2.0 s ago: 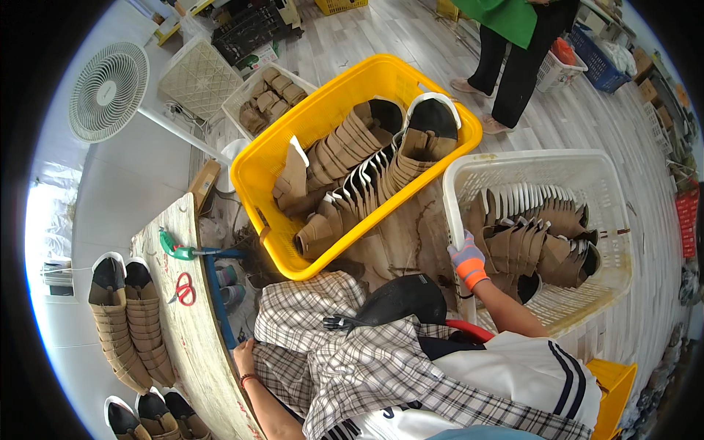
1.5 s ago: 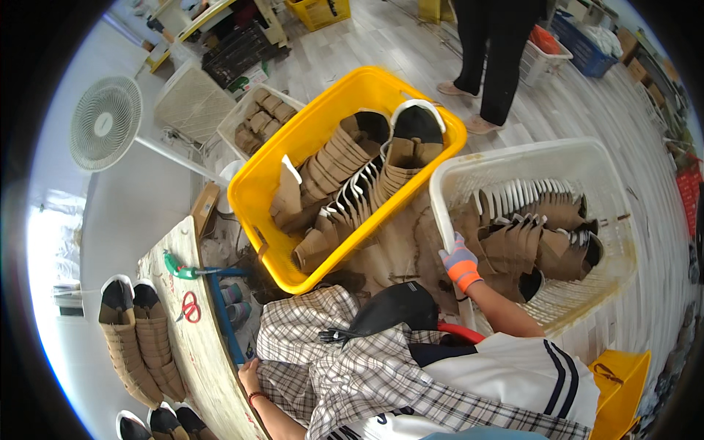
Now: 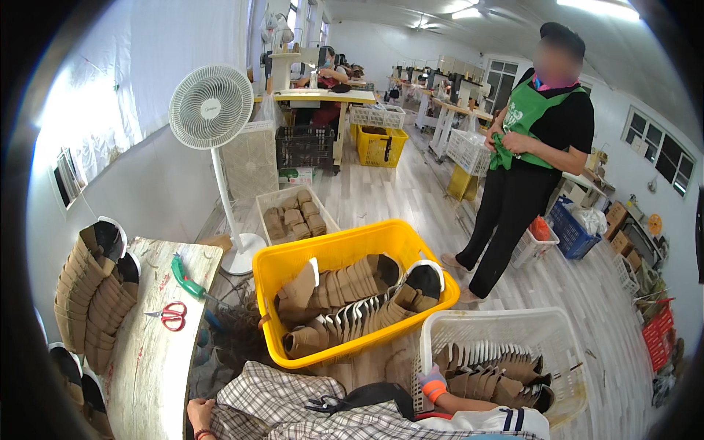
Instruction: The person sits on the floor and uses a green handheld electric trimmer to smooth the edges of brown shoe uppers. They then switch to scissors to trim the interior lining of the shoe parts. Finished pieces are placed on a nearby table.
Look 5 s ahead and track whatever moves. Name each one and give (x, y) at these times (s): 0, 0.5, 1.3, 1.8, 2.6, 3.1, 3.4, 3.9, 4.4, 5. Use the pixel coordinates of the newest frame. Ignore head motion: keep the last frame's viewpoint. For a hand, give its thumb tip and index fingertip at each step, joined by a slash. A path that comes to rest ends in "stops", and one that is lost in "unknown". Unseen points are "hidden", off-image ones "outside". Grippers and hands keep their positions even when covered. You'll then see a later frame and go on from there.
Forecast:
white plastic basket: (504, 363) (504, 364) (503, 363) (503, 364) (502, 363) (452, 343) (471, 351) (504, 362) (503, 363) (464, 336)
left hand: (210, 403)/(206, 411) (211, 401)/(206, 408) (211, 401)/(205, 409) (210, 401)/(205, 407) (209, 400)/(205, 405) (173, 392)/(163, 379) (150, 400)/(136, 399) (151, 419)/(138, 416) (153, 417)/(140, 414) (140, 397)/(121, 384)
right hand: (419, 375)/(432, 365) (416, 375)/(430, 366) (416, 375)/(431, 365) (417, 374)/(430, 366) (419, 373)/(431, 364) (416, 349)/(425, 340) (408, 340)/(417, 330) (420, 375)/(436, 364) (420, 374)/(435, 363) (428, 356)/(436, 350)

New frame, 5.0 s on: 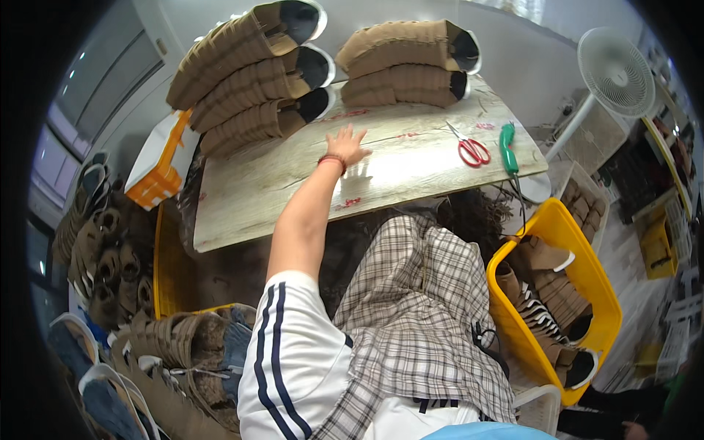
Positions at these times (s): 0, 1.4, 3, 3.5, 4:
white plastic basket: (537, 409) outside (530, 410) (507, 394) (507, 394)
long nested stack of brown shoe uppers: (541, 327) (541, 327) (541, 327) (531, 312) (524, 315)
left hand: (360, 151)/(353, 128) (400, 228)/(406, 222) (425, 228)/(435, 222) (504, 274)/(492, 270) (499, 281)/(492, 281)
right hand: (517, 385)/(522, 390) (499, 383)/(506, 392) (504, 399)/(507, 408) (542, 344)/(544, 356) (542, 342)/(545, 352)

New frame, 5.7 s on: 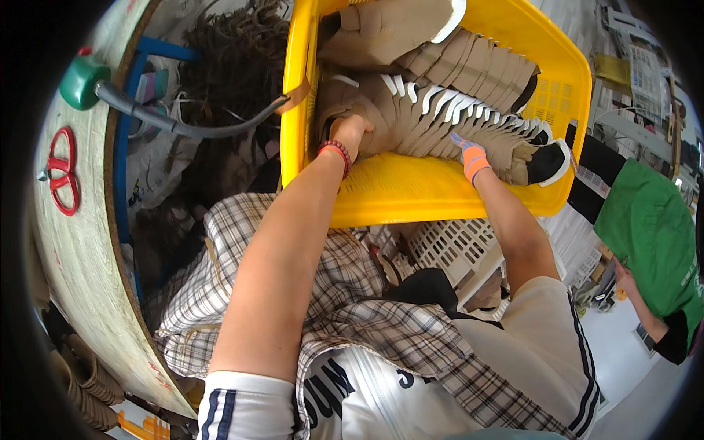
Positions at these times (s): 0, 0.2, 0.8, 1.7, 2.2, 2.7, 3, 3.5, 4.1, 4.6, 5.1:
long nested stack of brown shoe uppers: (435, 124) (456, 131) (458, 140) (474, 132) (487, 167) (476, 150) (487, 223) (591, 280) (96, 408) (80, 389) hidden
left hand: (374, 122)/(350, 124) (371, 120)/(347, 123) (377, 129)/(382, 118) (343, 194)/(349, 164) (308, 273)/(312, 211) (289, 290)/(296, 224) (272, 360)/(268, 298) outside (150, 427)/(136, 411) (151, 405)/(139, 383) (151, 393)/(138, 386)
right hand: (457, 138)/(455, 140) (450, 131)/(451, 136) (451, 138)/(454, 138) (474, 104)/(479, 108) (523, 118)/(517, 106) (485, 101)/(495, 95) (523, 138)/(529, 140) (692, 220)/(686, 257) unknown

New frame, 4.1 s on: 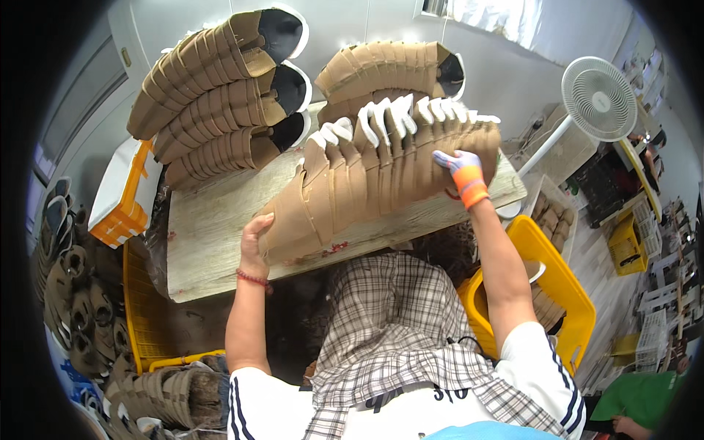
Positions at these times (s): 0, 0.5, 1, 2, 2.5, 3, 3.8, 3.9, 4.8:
long nested stack of brown shoe uppers: (380, 170) (370, 163) (368, 163) (398, 158) stops
green electric trimmer: (485, 172) (485, 172) (497, 171) (432, 250) (467, 273) (447, 280) (463, 270) (462, 271) (452, 265)
brown shoe upper with white toe: hidden hidden hidden (196, 300) (335, 312) (309, 336) (342, 232) (345, 232) (380, 217)
brown shoe upper with white toe: hidden hidden hidden (213, 264) (377, 278) (404, 320) stops
left hand: (268, 219)/(287, 208) (241, 231)/(255, 222) (278, 235)/(273, 220) (165, 326)/(167, 299) (295, 320)/(305, 292) (286, 370)/(284, 348) (274, 233)/(289, 215) (278, 230)/(294, 212) (342, 248)/(349, 217)
right hand: (435, 152)/(449, 166) (464, 159)/(467, 156) (491, 182)/(495, 185) (435, 273)/(445, 251) (464, 297)/(475, 275) (447, 302)/(455, 286) (462, 293)/(483, 266) (461, 294)/(482, 265) (447, 292)/(466, 263)

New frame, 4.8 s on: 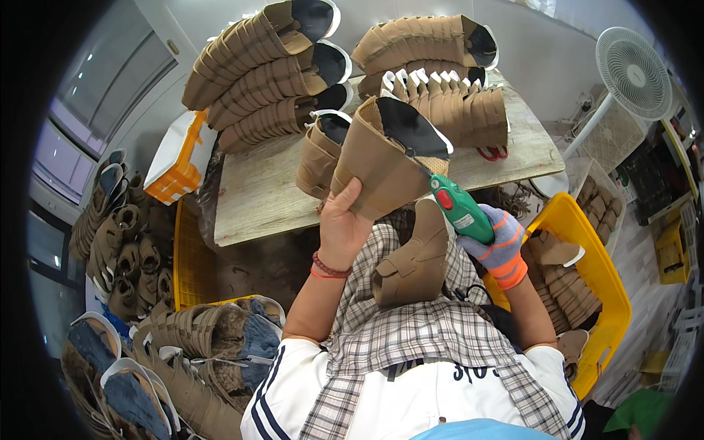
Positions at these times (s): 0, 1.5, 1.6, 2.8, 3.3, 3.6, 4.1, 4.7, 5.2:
green electric trimmer: (461, 209) (493, 196) (495, 199) (506, 238) (496, 236) (488, 242) (476, 239) (468, 222) (479, 222)
brown shoe upper with white toe: (385, 154) (307, 128) (272, 139) (258, 190) stops
brown shoe upper with white toe: (415, 264) (415, 264) (415, 264) (401, 204) (400, 183) (396, 185) (404, 180) (401, 175) (408, 159)
left hand: (353, 181)/(362, 156) (331, 223)/(330, 216) (298, 209)/(296, 204) (339, 199)/(354, 185) (342, 167)/(358, 159) (345, 167)/(362, 160) (358, 167)/(377, 156) (394, 207)/(396, 189) (417, 227)/(420, 219)
right hand: (457, 238)/(476, 208) (483, 214)/(490, 207) (492, 225)/(500, 220) (498, 257)/(513, 249) (491, 260)/(513, 239) (484, 268)/(508, 243) (470, 265)/(493, 240) (460, 250)/(478, 227) (470, 251)/(487, 231)

